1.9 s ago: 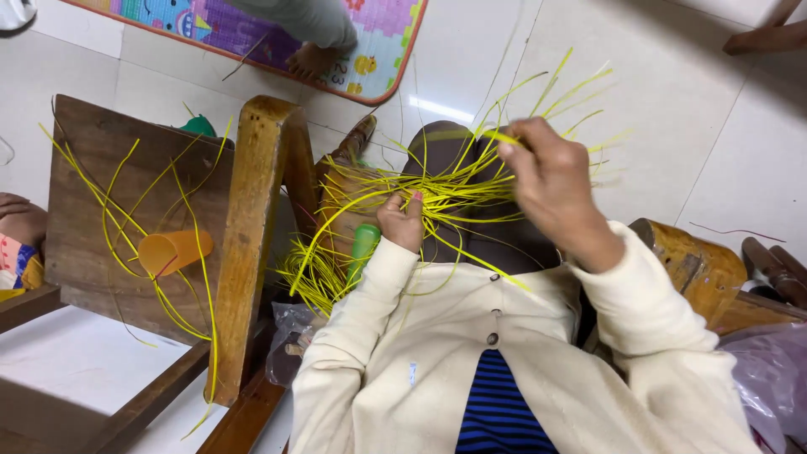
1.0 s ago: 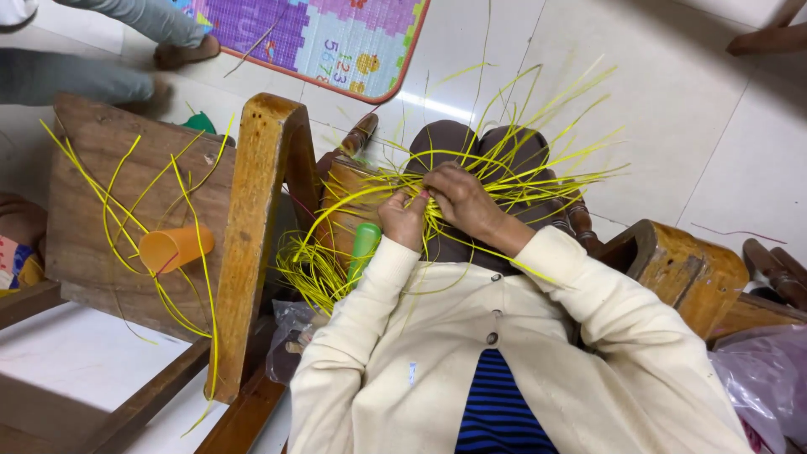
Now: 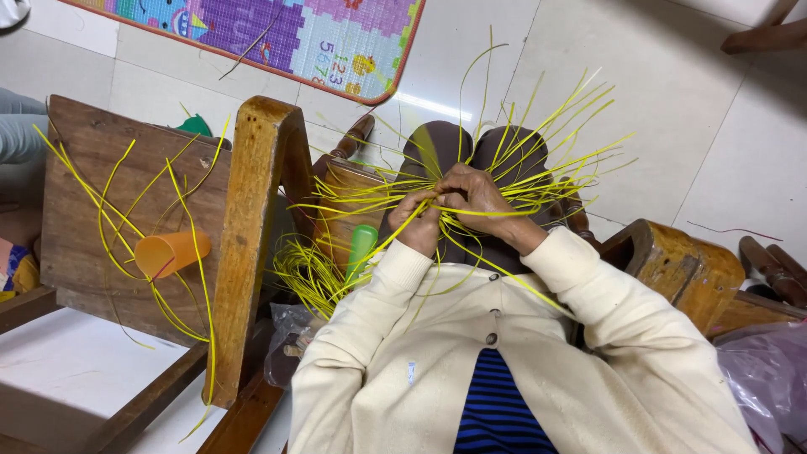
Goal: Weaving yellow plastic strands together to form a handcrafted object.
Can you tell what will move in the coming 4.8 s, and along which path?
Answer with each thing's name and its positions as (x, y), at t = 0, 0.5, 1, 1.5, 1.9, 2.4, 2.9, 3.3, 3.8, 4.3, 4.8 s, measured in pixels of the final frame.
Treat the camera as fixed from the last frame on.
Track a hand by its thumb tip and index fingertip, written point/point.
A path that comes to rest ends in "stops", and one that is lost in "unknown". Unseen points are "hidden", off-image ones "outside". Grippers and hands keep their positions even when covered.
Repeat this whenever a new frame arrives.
yellow plastic strand weaving: (439, 202) (431, 207) (434, 208) (449, 207) (443, 210) (443, 208) (444, 209) (444, 208) (443, 206) (453, 212) (451, 211)
left hand: (439, 199)/(434, 194) (427, 188)/(427, 192) (441, 206)/(441, 209) (435, 206)/(441, 207) (436, 209)/(443, 211) (432, 209)/(442, 204) (437, 211)/(446, 209) (436, 209)/(444, 214) (438, 207)/(446, 209) (440, 206)/(446, 211) (443, 211)/(452, 211)
right hand: (438, 196)/(435, 193) (416, 213)/(410, 219) (433, 193)/(428, 182) (474, 130)/(484, 117) (445, 214)/(436, 199) (440, 218)/(445, 221) (438, 194)/(435, 196) (441, 215)/(444, 218) (439, 227)/(445, 229) (466, 190)/(465, 201) (459, 188)/(458, 193)

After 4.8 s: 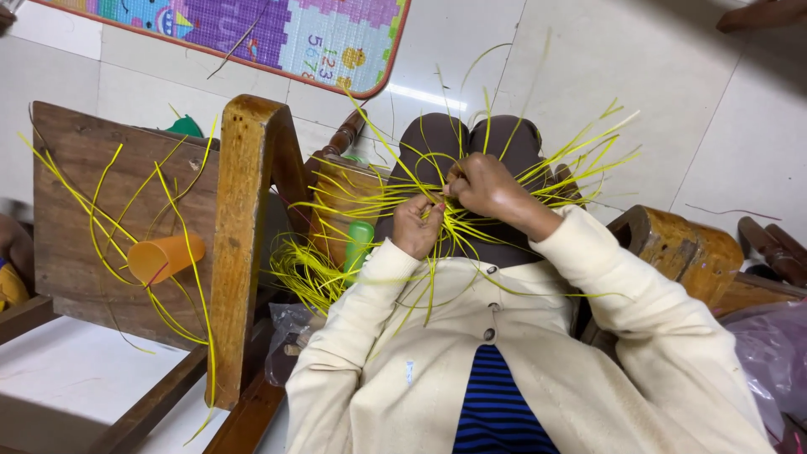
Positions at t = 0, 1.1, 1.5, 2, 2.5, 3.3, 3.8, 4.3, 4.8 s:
yellow plastic strand weaving: (445, 206) (444, 206) (440, 206) (438, 207) (437, 209) (437, 204) (435, 212) (428, 203) (426, 211)
left hand: (437, 206)/(446, 205) (437, 204)/(439, 207) (427, 202)/(426, 196) (433, 201)/(435, 201) (435, 198)/(434, 193) (437, 200)/(434, 186) (424, 181)/(426, 182) (429, 200)/(418, 194) (432, 217)/(410, 235)
right hand: (452, 183)/(451, 187) (442, 188)/(440, 196) (448, 183)/(451, 185) (440, 222)/(442, 231) (456, 173)/(432, 191) (439, 197)/(435, 195) (395, 258)/(395, 261) (429, 226)/(433, 198) (439, 225)/(433, 192)

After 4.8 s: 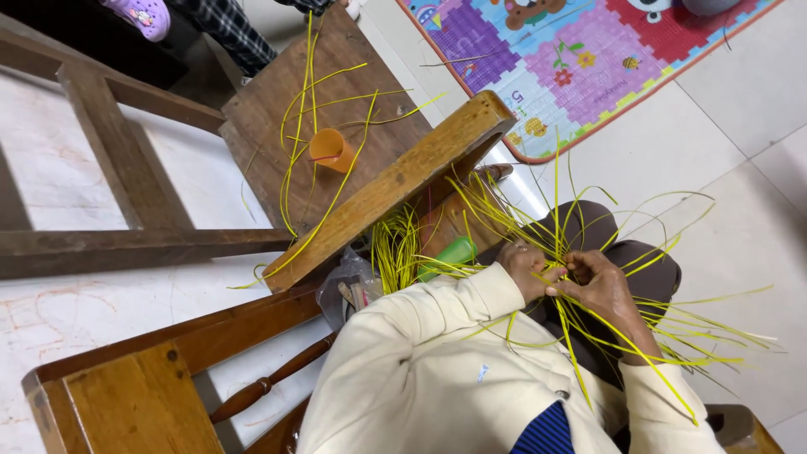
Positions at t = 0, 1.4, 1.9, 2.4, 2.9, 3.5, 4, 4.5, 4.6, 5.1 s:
left hand: (564, 274)/(533, 275) (553, 262)/(551, 273) (544, 262)/(549, 271) (543, 262)/(550, 271) (559, 269)/(559, 271) (550, 269)/(557, 272) stops
right hand: (551, 287)/(564, 260) (573, 272)/(578, 260) (576, 278)/(577, 263) (566, 274)/(566, 264) (574, 265)/(575, 261) (570, 296)/(558, 297) (565, 291)/(563, 297) (568, 287)/(561, 287) (565, 286)/(559, 286) (562, 288)/(555, 290)

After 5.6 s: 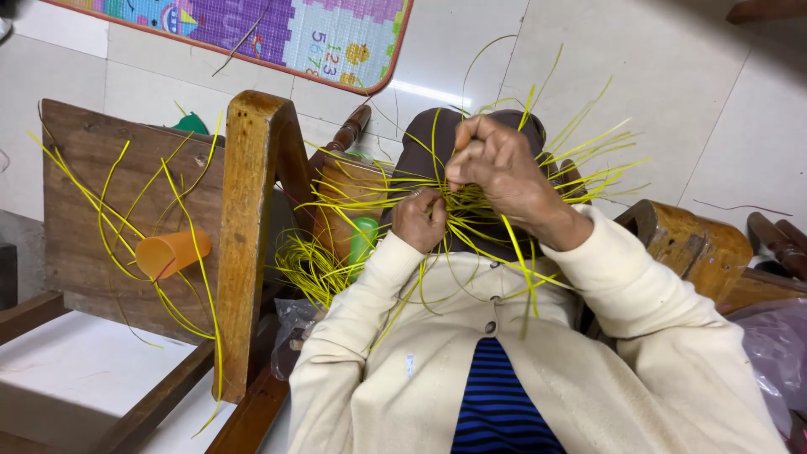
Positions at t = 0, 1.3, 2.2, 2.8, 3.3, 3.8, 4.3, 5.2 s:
left hand: (441, 199)/(441, 198) (434, 202)/(435, 214) (438, 200)/(445, 199) (433, 199)/(444, 200) (435, 199)/(443, 200) (432, 199)/(436, 199) (438, 201)/(441, 199) (432, 193)/(431, 190)
right hand: (450, 172)/(456, 146) (449, 211)/(457, 213) (455, 186)/(456, 187) (448, 236)/(455, 237) (452, 204)/(456, 217) (468, 164)/(463, 164) (451, 203)/(459, 206) (483, 151)/(463, 169)

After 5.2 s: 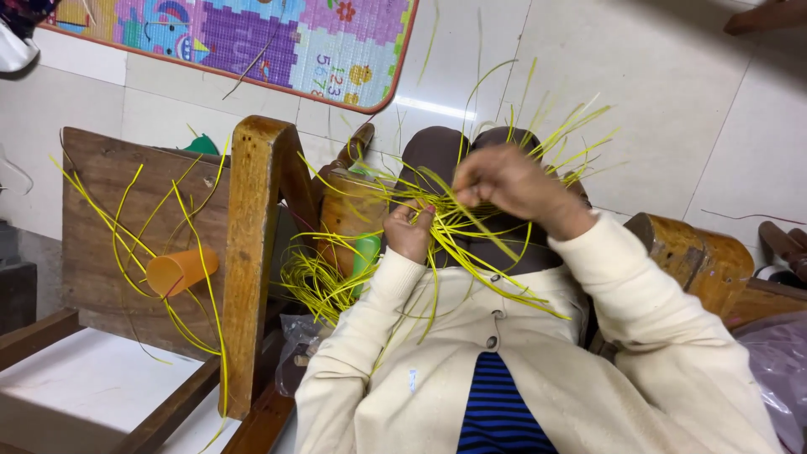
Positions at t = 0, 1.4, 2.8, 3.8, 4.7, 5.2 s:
yellow plastic strand weaving: (441, 211) (435, 217) (434, 225) (436, 221) (431, 222) (424, 220)
left hand: (432, 207)/(430, 204) (440, 214)/(438, 216) (427, 216)/(433, 218) (424, 215)/(430, 213) (424, 212)/(426, 217) (419, 210)/(400, 202)
right hand: (475, 167)/(457, 184) (418, 248)/(416, 251) (442, 219)/(437, 226) (444, 173)/(439, 181) (434, 231)/(430, 236) (431, 240)/(428, 234)

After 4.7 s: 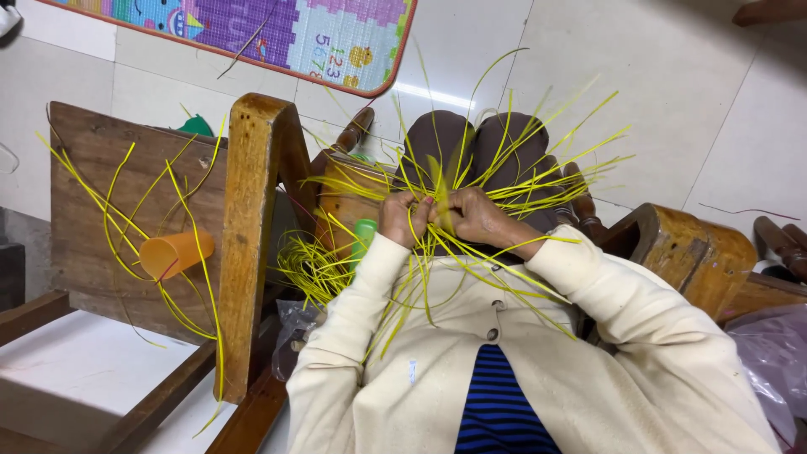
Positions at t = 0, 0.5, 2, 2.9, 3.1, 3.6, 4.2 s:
yellow plastic strand weaving: (432, 208) (426, 205) (430, 208) (433, 208) (436, 208) (440, 210) (434, 183)
left hand: (425, 198)/(428, 203) (421, 195)/(401, 186) (422, 205)/(429, 204) (424, 206)/(430, 203) (427, 205)/(434, 205) (430, 204)/(436, 209) (423, 186)/(429, 192)
right hand: (435, 217)/(432, 221) (433, 226)/(429, 220) (435, 213)/(429, 216) (434, 210)/(434, 215) (444, 212)/(435, 214) (442, 222)/(458, 226) (442, 212)/(441, 210)

